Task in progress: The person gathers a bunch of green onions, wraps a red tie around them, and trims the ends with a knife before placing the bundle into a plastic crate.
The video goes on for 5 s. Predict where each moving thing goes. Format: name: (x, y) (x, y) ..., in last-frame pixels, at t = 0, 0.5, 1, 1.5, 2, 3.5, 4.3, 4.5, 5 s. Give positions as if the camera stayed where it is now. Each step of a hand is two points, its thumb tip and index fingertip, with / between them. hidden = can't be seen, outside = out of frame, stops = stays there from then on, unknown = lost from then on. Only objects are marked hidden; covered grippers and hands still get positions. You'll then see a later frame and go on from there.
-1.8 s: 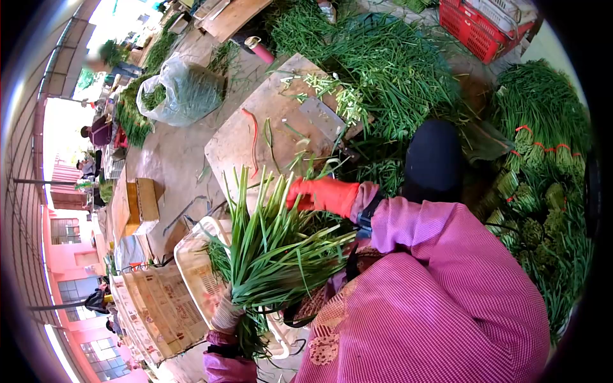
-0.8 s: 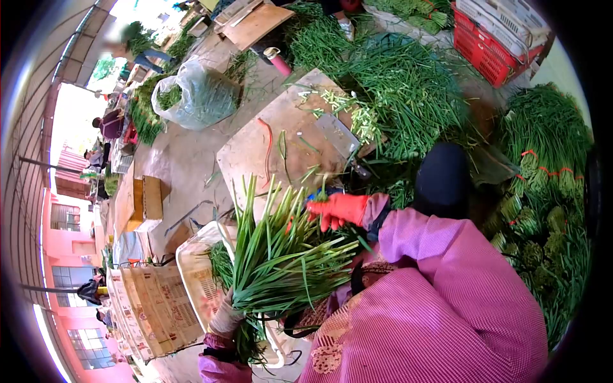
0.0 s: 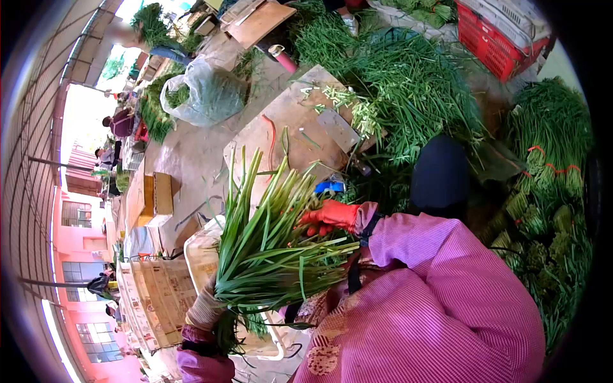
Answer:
bunch of green onions: (257, 257) (248, 246) (245, 249) (248, 245) (242, 244) (257, 266) (257, 250) (280, 259) (312, 270)
left hand: (243, 297)/(232, 263) (230, 286)/(219, 253) (227, 284)/(217, 253) (220, 273)/(220, 249) (222, 272)/(219, 254) (240, 297)/(245, 287) (240, 292)/(246, 282) (266, 300)/(272, 296) (297, 313)/(303, 312)
right hand: (304, 213)/(301, 220) (309, 197)/(303, 206) (316, 187)/(312, 196) (336, 158)/(330, 164) (301, 211)/(308, 213) (317, 243)/(319, 248) (317, 212)/(316, 221) (310, 183)/(310, 197) (331, 143)/(340, 156)

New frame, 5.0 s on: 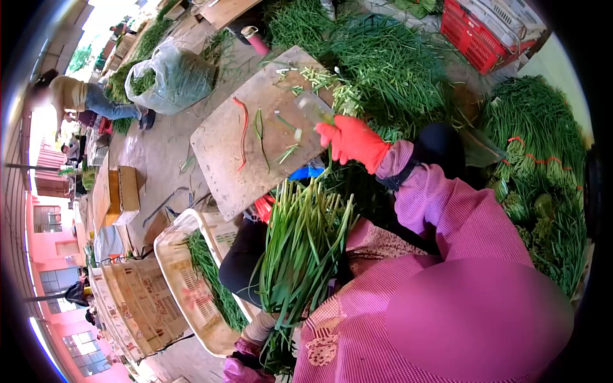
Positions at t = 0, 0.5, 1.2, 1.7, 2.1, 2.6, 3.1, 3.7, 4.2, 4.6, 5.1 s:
bunch of green onions: (295, 263) (295, 261) (292, 260) (286, 257) (285, 261) (287, 258) (288, 260) (277, 260) (274, 255) (270, 254) (267, 255)
left hand: (285, 310)/(290, 309) (281, 309)/(284, 308) (278, 310)/(279, 310) (272, 315)/(273, 315) (273, 316)/(273, 317) (277, 311)/(278, 312) (281, 313)/(283, 313) (276, 309)/(280, 309) (273, 310)/(278, 308) (269, 309)/(276, 308) (266, 311)/(272, 309)
right hand: (319, 124)/(328, 139) (319, 147)/(325, 141) (308, 183)/(334, 175) (314, 152)/(325, 156) (310, 203)/(319, 201) (313, 199)/(326, 200) (331, 130)/(334, 131) (331, 125)/(336, 123) (317, 185)/(317, 188) (331, 139)/(342, 151) (348, 116)/(358, 102)

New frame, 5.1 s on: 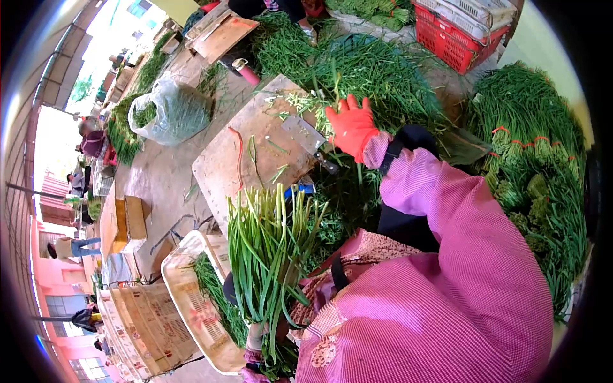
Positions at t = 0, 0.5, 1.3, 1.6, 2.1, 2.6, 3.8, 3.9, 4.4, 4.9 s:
bunch of green onions: (265, 266) (261, 264) (275, 267) (284, 263) (289, 261) (292, 267) (293, 271) (292, 271) (291, 271) (296, 270)
left hand: (266, 319)/(273, 317) (268, 318)/(275, 316) (283, 312)/(283, 302) (289, 320)/(290, 301) (289, 305)/(291, 297) (293, 317)/(293, 298) stops
right hand: (324, 132)/(333, 118) (296, 224)/(308, 220) (288, 217)/(292, 219) (294, 182)/(297, 185) (292, 202)/(296, 202) (315, 133)/(318, 130) (302, 171)/(306, 166) (299, 183)/(302, 184) (289, 184)/(294, 185) (277, 183)/(283, 184)

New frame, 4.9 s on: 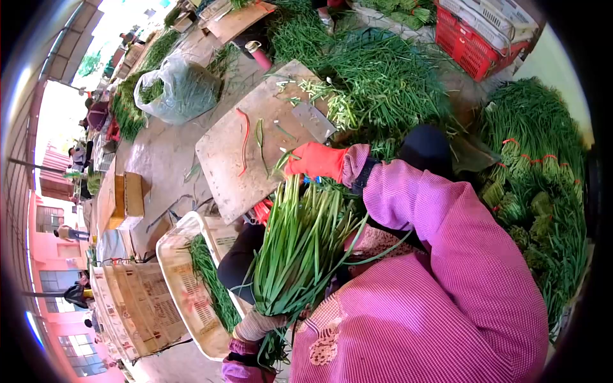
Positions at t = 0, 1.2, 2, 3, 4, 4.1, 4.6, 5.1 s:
bunch of green onions: (295, 260) (279, 256) (283, 258) (251, 250) (262, 252) (260, 252) (244, 252) (226, 247)
left hand: (288, 309)/(291, 292) (279, 303)/(282, 286) (284, 303)/(288, 285) (251, 305)/(255, 299) (265, 305)/(265, 295) (263, 306)/(263, 296) (244, 306)/(244, 307) (231, 295)/(234, 300)
right hand: (284, 169)/(290, 171) (307, 204)/(317, 197) (326, 132)/(329, 134) (311, 130)/(312, 134) (302, 176)/(304, 180) (307, 182)/(306, 182) (321, 135)/(318, 132) (319, 234)/(331, 245)

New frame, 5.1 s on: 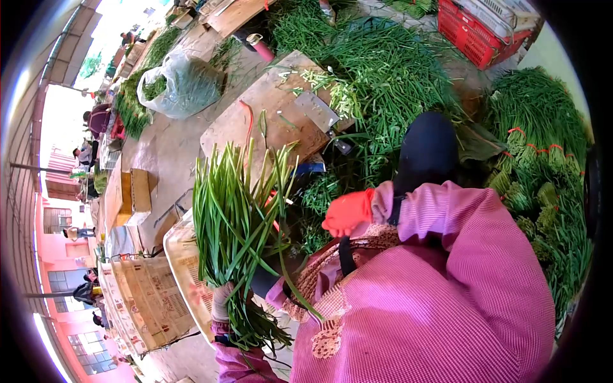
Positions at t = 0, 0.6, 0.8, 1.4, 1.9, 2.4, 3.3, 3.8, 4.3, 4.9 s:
bunch of green onions: (230, 237) (248, 241) (298, 256) (311, 257) (308, 259) (322, 245) (315, 251) (316, 249) (315, 254) (313, 255)
left hand: (235, 284)/(238, 289) (255, 296)/(250, 276) (266, 310)/(253, 285) (307, 314)/(286, 288) (207, 325)/(189, 308) (297, 262)/(281, 224) (283, 242)/(303, 242) (292, 244)/(307, 241) (289, 243)/(303, 239) (288, 249)/(306, 246)
right hand: (323, 223)/(335, 234) (263, 201)/(248, 220) (262, 213)/(251, 230) (273, 223)/(268, 236) (258, 240)/(255, 251) (281, 230)/(279, 239) (288, 203)/(295, 188) (303, 131)/(300, 143) (289, 223)/(308, 219) (300, 217)/(309, 218)

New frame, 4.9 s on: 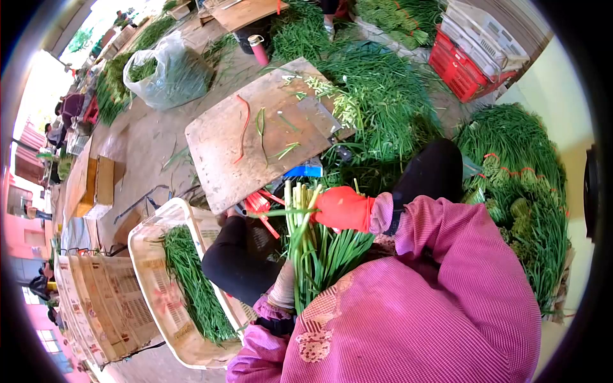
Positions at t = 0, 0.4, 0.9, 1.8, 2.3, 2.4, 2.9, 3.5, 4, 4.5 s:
bunch of green onions: (319, 257) (319, 256) (314, 254) (313, 256) stops
left hand: (293, 249)/(309, 247) (292, 250)/(308, 247) (286, 250)/(303, 246) (282, 252)/(302, 246) (283, 253)/(297, 249) (282, 253)/(297, 249) (279, 254)/(296, 249) (274, 257)/(296, 250) (272, 259)/(292, 252) (303, 266)/(276, 245)
right hand: (312, 214)/(318, 216) (356, 94)/(357, 85) (310, 178)/(320, 178) (345, 184)/(353, 182) (348, 183)/(350, 183) (358, 142)/(359, 139) (340, 218)/(341, 213) (352, 208)/(359, 204) (356, 208)/(366, 216) (301, 216)/(284, 216)

